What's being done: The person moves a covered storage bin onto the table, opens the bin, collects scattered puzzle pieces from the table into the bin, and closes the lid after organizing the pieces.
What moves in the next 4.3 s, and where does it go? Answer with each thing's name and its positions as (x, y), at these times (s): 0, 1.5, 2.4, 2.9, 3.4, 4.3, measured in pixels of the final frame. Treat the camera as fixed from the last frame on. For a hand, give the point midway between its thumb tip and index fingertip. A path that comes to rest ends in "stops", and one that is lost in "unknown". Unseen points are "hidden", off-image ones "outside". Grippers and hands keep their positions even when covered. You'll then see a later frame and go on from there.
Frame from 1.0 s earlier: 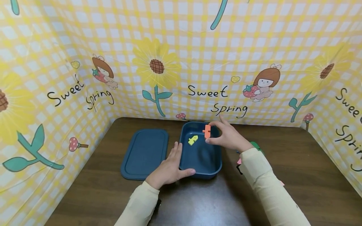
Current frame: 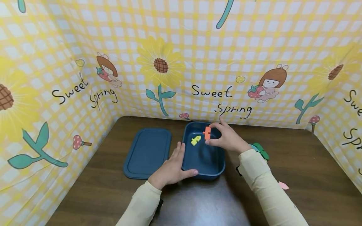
orange puzzle piece: (208, 133) (210, 131) (211, 131) (211, 133) (208, 143) (208, 143)
right hand: (201, 134) (204, 131) (205, 131) (205, 133) (205, 134) (231, 129)

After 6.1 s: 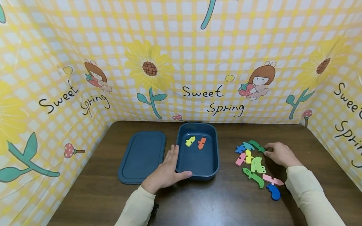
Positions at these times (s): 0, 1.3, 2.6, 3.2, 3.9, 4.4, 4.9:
long dark green puzzle piece: (258, 146) (260, 143) (243, 138) (239, 138) (234, 136) (223, 136) (213, 137)
right hand: (257, 150) (259, 147) (243, 141) (239, 140) (234, 138) (224, 138) (214, 138)

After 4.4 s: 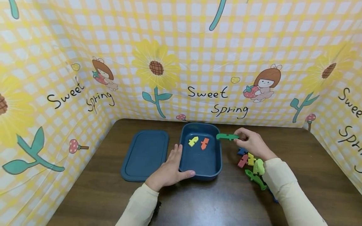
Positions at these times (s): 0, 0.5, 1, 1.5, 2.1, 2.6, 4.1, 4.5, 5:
long dark green puzzle piece: (227, 136) (218, 137) (208, 139) (202, 141) (200, 148) (199, 151) (200, 166) stops
right hand: (227, 138) (218, 139) (208, 140) (202, 142) (199, 148) (200, 152) (197, 160) (203, 156) (235, 150)

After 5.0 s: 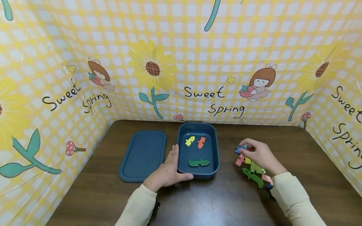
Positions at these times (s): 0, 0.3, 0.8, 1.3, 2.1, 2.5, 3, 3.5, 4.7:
long light pink puzzle piece: (268, 179) (268, 179) (268, 179) (268, 179) (273, 181) (273, 181) (272, 180) (272, 177) (257, 164)
right hand: (232, 149) (242, 152) (249, 159) (261, 171) (269, 183) (269, 183) (268, 183) (268, 180) (253, 166)

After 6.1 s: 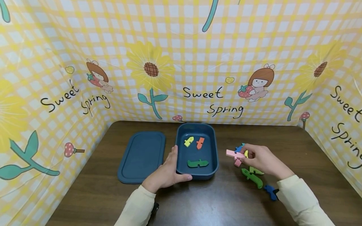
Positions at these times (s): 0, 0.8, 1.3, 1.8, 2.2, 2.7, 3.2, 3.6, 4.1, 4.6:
long light pink puzzle piece: (236, 154) (222, 150) (213, 147) (205, 146) (198, 146) (194, 147) (193, 149) (193, 152) (191, 153) (193, 156)
right hand: (234, 157) (220, 152) (212, 150) (203, 148) (196, 148) (192, 148) (191, 150) (190, 151) (187, 152) (201, 140)

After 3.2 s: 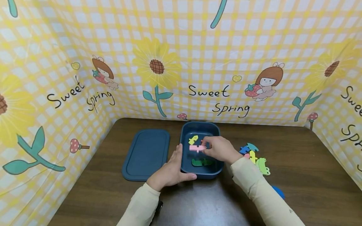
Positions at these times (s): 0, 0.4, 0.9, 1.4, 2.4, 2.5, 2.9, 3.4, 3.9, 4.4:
right hand: (196, 149) (194, 150) (191, 151) (206, 139) (266, 179) (268, 183) (270, 192) (270, 189) (272, 190) (271, 183)

